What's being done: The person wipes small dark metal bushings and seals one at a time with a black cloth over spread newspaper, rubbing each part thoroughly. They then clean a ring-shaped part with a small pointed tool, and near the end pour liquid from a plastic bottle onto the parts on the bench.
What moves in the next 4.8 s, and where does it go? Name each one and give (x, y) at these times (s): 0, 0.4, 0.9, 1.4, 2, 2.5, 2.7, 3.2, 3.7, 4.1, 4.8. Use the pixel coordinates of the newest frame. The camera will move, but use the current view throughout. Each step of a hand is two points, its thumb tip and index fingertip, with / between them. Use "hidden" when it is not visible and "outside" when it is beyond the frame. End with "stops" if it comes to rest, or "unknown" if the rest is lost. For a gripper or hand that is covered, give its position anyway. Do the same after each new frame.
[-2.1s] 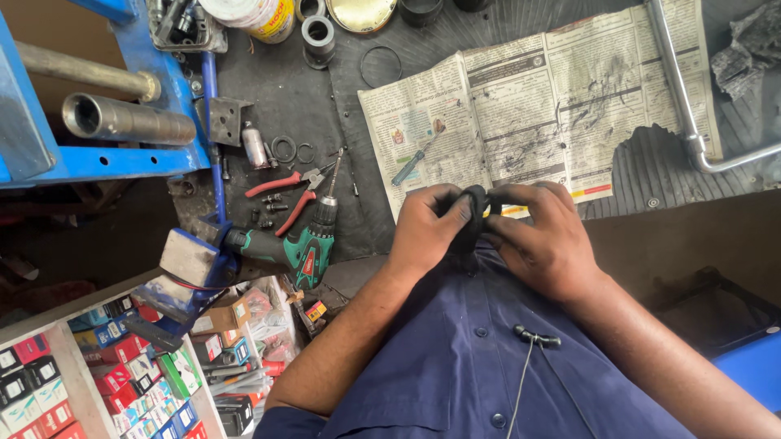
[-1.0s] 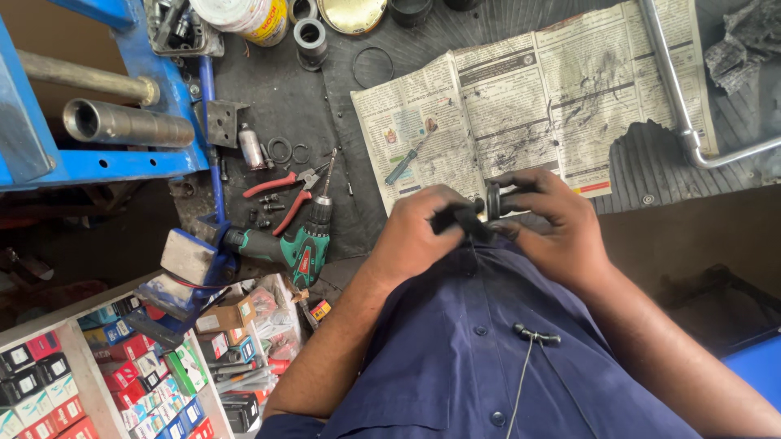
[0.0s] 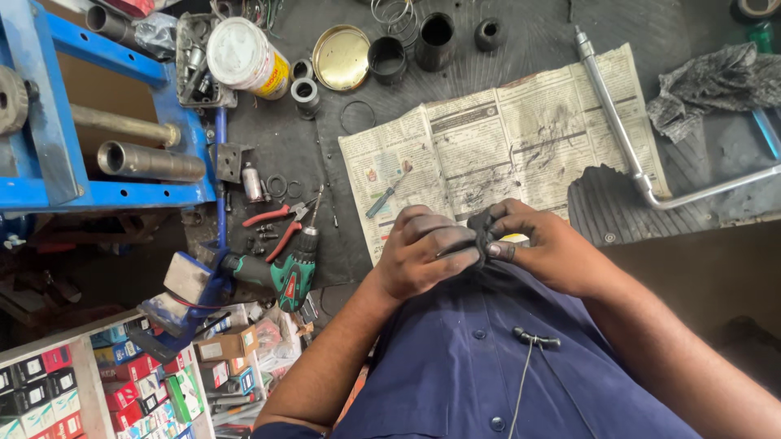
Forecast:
black cloth: (480, 232) (489, 217) (478, 211) (446, 204) (448, 203) (482, 205) (474, 213) (471, 197) (445, 198) (431, 197) (413, 207)
thick dark ring bushing: (492, 233) (496, 218) (492, 211) (511, 190) (498, 192) (499, 195) (499, 187) (482, 176) (492, 167) (476, 68) (474, 67)
left hand: (470, 254)/(477, 252) (473, 233)/(481, 225) (470, 219)/(478, 207) (427, 199)/(420, 186) (463, 224)/(467, 192) (473, 219)/(476, 203) (468, 211)/(467, 197) (471, 188)/(469, 172) (438, 201)/(432, 181) (423, 211)/(409, 188) (325, 213)/(317, 204)
right hand: (492, 251)/(488, 240) (498, 241)/(491, 227) (498, 223)/(495, 204) (527, 201)/(511, 194) (515, 209)/(511, 175) (507, 219)/(498, 174) (503, 212)/(502, 167) (481, 200)/(478, 161) (489, 181)/(493, 136) (482, 79)/(485, 43) (527, 170)/(536, 162)

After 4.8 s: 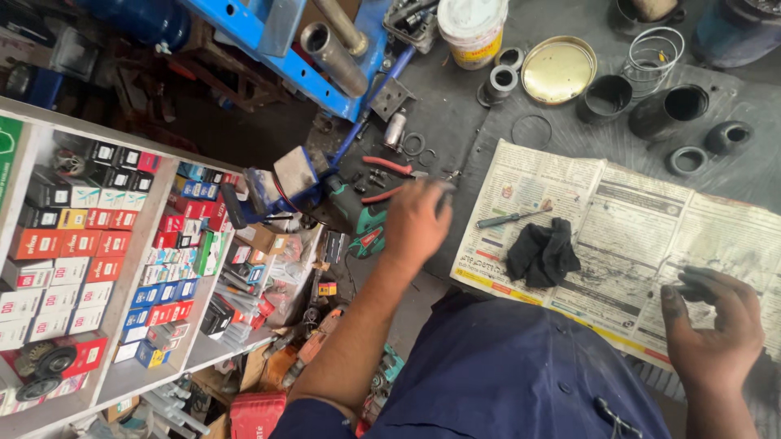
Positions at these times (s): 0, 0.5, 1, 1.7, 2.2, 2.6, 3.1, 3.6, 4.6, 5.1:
black cloth: (542, 254) (542, 254) (542, 254) (542, 254) (555, 270) (538, 241) (577, 283) (603, 283) (616, 300) (626, 315)
flat dark seal ring: (412, 144) (428, 156) (448, 171) (548, 325) (561, 325) (595, 314) (624, 295) hidden hidden hidden
left hand: (447, 201)/(447, 189) (411, 140)/(417, 136) (445, 178)/(446, 159) (517, 271)/(527, 262) (561, 259)/(559, 244) (519, 199)/(527, 200) (580, 291)/(586, 275) (608, 260)/(607, 285) (598, 266)/(604, 237) (598, 298)/(604, 295)
right hand: (670, 293)/(685, 292) (642, 311)/(658, 304) (579, 325)/(592, 311) (559, 339)/(551, 325) (572, 344)/(566, 326) (611, 333)/(604, 315) (642, 312)/(632, 298) (639, 318)/(642, 310) (630, 301)/(616, 278) (629, 309)/(631, 305)

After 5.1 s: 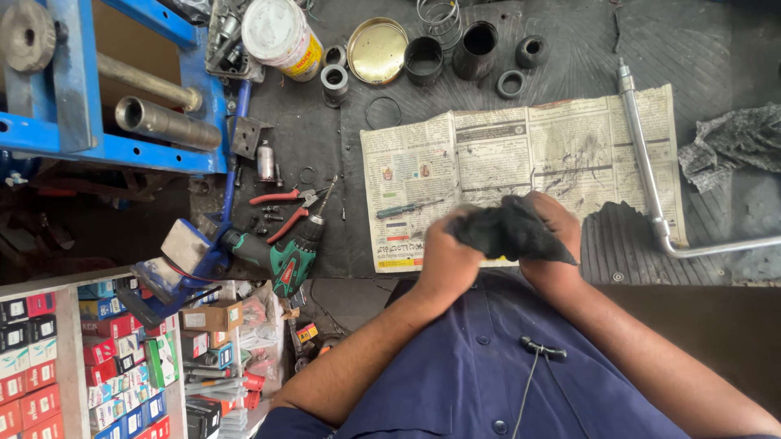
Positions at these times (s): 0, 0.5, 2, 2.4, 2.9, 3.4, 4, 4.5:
black cloth: (510, 232) (490, 230) (510, 219) (482, 224) (477, 230) (497, 231) (493, 237) (493, 237)
flat dark seal ring: hidden hidden hidden hidden hidden (439, 212) (477, 199) (502, 198)
left hand: (487, 228)/(490, 223) (475, 206)/(471, 216) (481, 207)/(482, 216) (485, 215)/(474, 192) (471, 209)/(471, 196) (442, 220)/(448, 199) (467, 192)/(470, 185) (402, 93)/(384, 63)
right hand: (514, 225)/(513, 221) (494, 238)/(488, 224) (536, 214)/(511, 201) (502, 232)/(492, 222) (502, 232)/(491, 233) (511, 224)/(500, 227) (513, 225)/(512, 180) (504, 209)/(503, 184)

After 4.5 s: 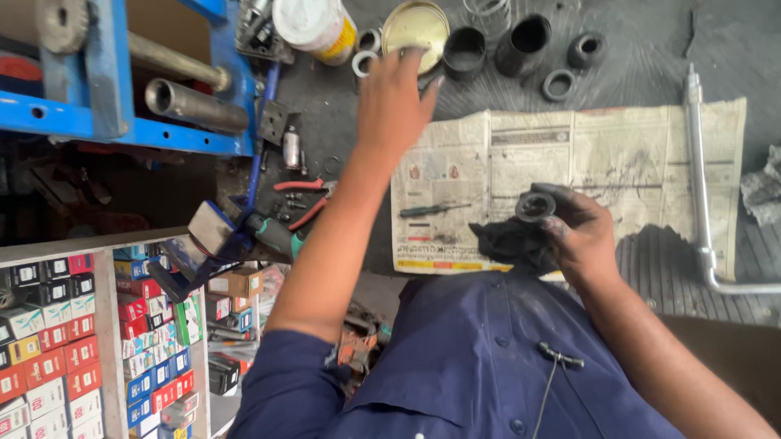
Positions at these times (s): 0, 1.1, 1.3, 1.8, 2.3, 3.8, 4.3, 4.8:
flat dark seal ring: (535, 207) (551, 211) (551, 212) (551, 211) (553, 215) (555, 235) (548, 245) (535, 251)
left hand: (438, 86)/(421, 51) (413, 72)/(409, 14) (414, 74)/(411, 11) (413, 75)/(409, 18) (425, 81)/(433, 25) (500, 266)/(536, 243) (513, 262)/(511, 233) (512, 255)/(513, 252)
right hand: (536, 221)/(537, 191) (561, 220)/(555, 195) (562, 220)/(555, 196) (560, 218)/(552, 195) (572, 224)/(552, 197) (568, 254)/(560, 210) (552, 270)/(558, 222) (536, 277)/(538, 230)

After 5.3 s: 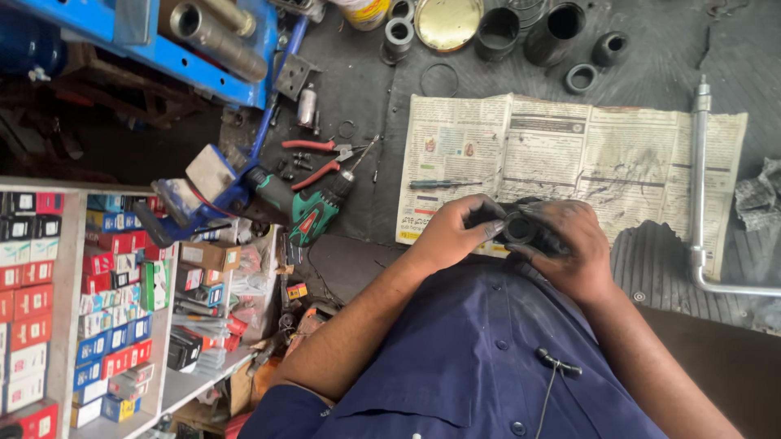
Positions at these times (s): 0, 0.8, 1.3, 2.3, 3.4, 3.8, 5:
black cloth: (522, 219) (522, 219) (526, 238) (407, 183) stops
flat dark seal ring: (520, 228) (541, 217) (541, 217) (541, 217) (541, 217) (541, 217) (538, 205)
dirty grey rag: (760, 195) (760, 195) (760, 195) (760, 195) (565, 190) outside outside
blue hacksaw blade: hidden outside outside hidden (469, 227) (482, 232) (496, 206)
left hand: (502, 227)/(505, 219) (468, 260)/(481, 238) (521, 264)/(525, 218) (424, 196)/(399, 163) (439, 247)/(439, 237) (424, 244)/(440, 226) (457, 221)/(475, 201)
right hand: (519, 246)/(532, 212) (538, 240)/(574, 201) (545, 248)/(549, 228) outside (605, 195)/(620, 185) outside (532, 227)/(549, 187)

